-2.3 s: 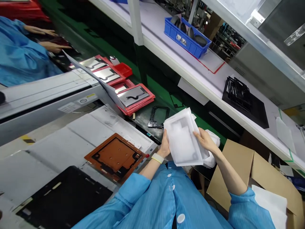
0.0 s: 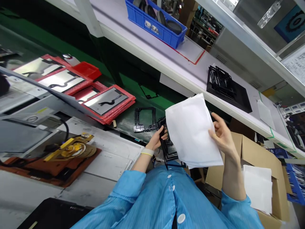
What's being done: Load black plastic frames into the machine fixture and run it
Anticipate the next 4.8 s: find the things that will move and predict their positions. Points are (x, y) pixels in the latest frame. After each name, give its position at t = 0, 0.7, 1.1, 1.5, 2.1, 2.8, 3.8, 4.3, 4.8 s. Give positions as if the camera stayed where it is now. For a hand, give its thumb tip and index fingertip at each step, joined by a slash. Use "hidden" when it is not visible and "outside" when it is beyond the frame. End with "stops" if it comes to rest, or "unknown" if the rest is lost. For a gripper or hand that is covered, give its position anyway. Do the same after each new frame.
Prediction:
bunch of white foam sleeves: (193, 132) (211, 139) (212, 146) (206, 153) (205, 145) (204, 135) stops
bunch of black plastic frames: (168, 145) (142, 113) (126, 111) (140, 119) (142, 117) stops
black hinged fixture lid: (57, 215) hidden hidden hidden hidden outside outside outside outside
left hand: (164, 125)/(165, 128) (133, 108)/(136, 112) (122, 111)/(128, 117) (140, 120)/(140, 123) unknown
right hand: (205, 131)/(203, 125) (220, 143)/(219, 143) (218, 148)/(217, 148) (212, 153)/(212, 156) (211, 147)/(213, 146) (147, 147)/(142, 145) outside outside outside

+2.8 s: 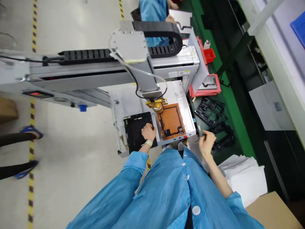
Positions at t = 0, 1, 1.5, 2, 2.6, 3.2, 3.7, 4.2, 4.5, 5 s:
black hinged fixture lid: (139, 130) (93, 144) (97, 145) (105, 143) (121, 139) (128, 138) (128, 136) (127, 134) (122, 136) (115, 137)
black plastic frame: (140, 130) (137, 133) (68, 169) (115, 144) (198, 111) (234, 109) (250, 130) (244, 124) stops
left hand: (154, 128)/(152, 127) (97, 137)/(95, 139) (98, 136)/(97, 138) (101, 136)/(99, 138) (114, 133)/(111, 137) (120, 136)/(117, 140) unknown
right hand: (204, 138)/(202, 133) (144, 149)/(144, 150) (125, 183)/(114, 187) (147, 168)/(131, 171) (187, 143)/(182, 140) (213, 127)/(212, 123) (240, 135)/(240, 134) (199, 105)/(201, 104) (202, 103)/(203, 103) (194, 122)/(192, 117)

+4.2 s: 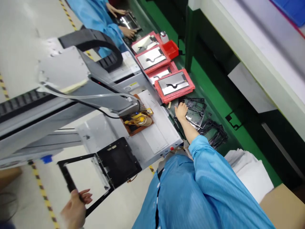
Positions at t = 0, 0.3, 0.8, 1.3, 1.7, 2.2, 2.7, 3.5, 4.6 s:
bunch of white foam sleeves: (254, 178) (254, 178) (254, 178) (254, 178) (254, 178) (254, 178) (254, 178) (247, 186) outside
black hinged fixture lid: (85, 181) (86, 182) (85, 180) (83, 181) (80, 181) (79, 181) (108, 164) (115, 163) hidden
black plastic frame: (192, 113) (189, 110) (172, 121) (120, 159) (119, 159) (116, 162) (115, 163) (115, 163) hidden
left hand: (77, 187)/(87, 194) (77, 188)/(87, 192) (71, 193)/(77, 193) (69, 207)/(72, 198) (67, 211)/(73, 200) (71, 210)/(72, 200) (129, 181)/(130, 172) (141, 173)/(139, 170) unknown
right hand: (177, 108)/(180, 106) (179, 105)/(181, 104) (166, 135)/(164, 130) (131, 175)/(129, 175) (134, 172)/(129, 170) (132, 174)/(127, 171) (142, 181)/(137, 176) (224, 186)/(225, 179) outside

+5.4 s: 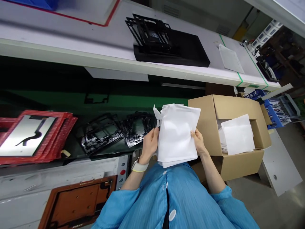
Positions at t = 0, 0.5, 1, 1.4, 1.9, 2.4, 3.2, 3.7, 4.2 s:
bunch of white foam sleeves: (177, 135) (265, 139) (249, 136) (229, 133) (229, 133) hidden hidden hidden hidden
loose white foam sleeves: hidden (174, 127) (174, 127) (171, 130) (236, 123) (226, 131) stops
black plastic frame: hidden (145, 136) (139, 143) (141, 144) (142, 142) (150, 145) (135, 123) stops
orange hinged fixture lid: (79, 204) (79, 204) (79, 204) (79, 204) (79, 204) (79, 204) (79, 204) (68, 207) (43, 227)
left hand: (157, 128)/(156, 138) (127, 126)/(129, 137) (118, 134)/(124, 142) (117, 136)/(124, 143) (119, 135)/(127, 143) (128, 134)/(136, 141) (95, 184)/(94, 181) (95, 184)/(90, 178) (62, 193)/(78, 192)
right hand: (191, 131)/(188, 129) (259, 141)/(262, 138) unknown

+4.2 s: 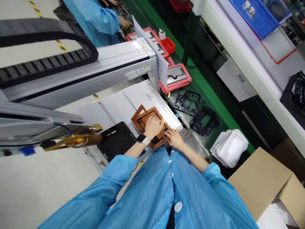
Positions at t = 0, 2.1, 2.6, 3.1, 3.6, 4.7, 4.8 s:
orange hinged fixture lid: (149, 126) (145, 125) (145, 125) (145, 124) (145, 123) (144, 129) (139, 127)
black plastic frame: (152, 129) (161, 104) (165, 96) (187, 88) (202, 86) (223, 95) (223, 95)
black plastic frame: hidden hidden hidden hidden (204, 96) (189, 100) (188, 99)
right hand: (169, 138)/(165, 134) (190, 133)/(181, 131) (193, 133)/(183, 129) (189, 123)/(184, 119) (195, 118)/(192, 114) (179, 98)/(183, 100) (179, 99)/(184, 99)

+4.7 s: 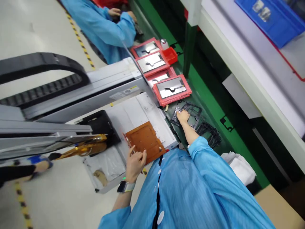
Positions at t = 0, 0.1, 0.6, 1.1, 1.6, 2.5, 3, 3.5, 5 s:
black hinged fixture lid: (99, 129) (99, 129) (99, 129) (99, 129) (99, 129) (99, 129) (99, 129) (99, 129) (101, 171)
orange hinged fixture lid: (131, 149) (126, 148) (126, 147) (119, 151) (119, 150) (140, 143) stops
black plastic frame: (187, 114) (186, 113) (185, 113) (173, 121) (143, 143) stops
left hand: (146, 152)/(143, 163) (143, 154)/(141, 165) (140, 155)/(139, 166) (131, 159)/(130, 171) (130, 160)/(129, 171) (166, 154)/(166, 152) (166, 155)/(167, 154) (160, 164)/(163, 162) (128, 163)/(129, 163)
right hand: (177, 112)/(182, 113) (178, 112)/(183, 112) (178, 116)/(182, 114) (172, 134)/(171, 132) (156, 153)/(154, 152) (188, 150)/(184, 147) (199, 155)/(196, 149) (180, 155)/(178, 156) (171, 171)/(169, 170)

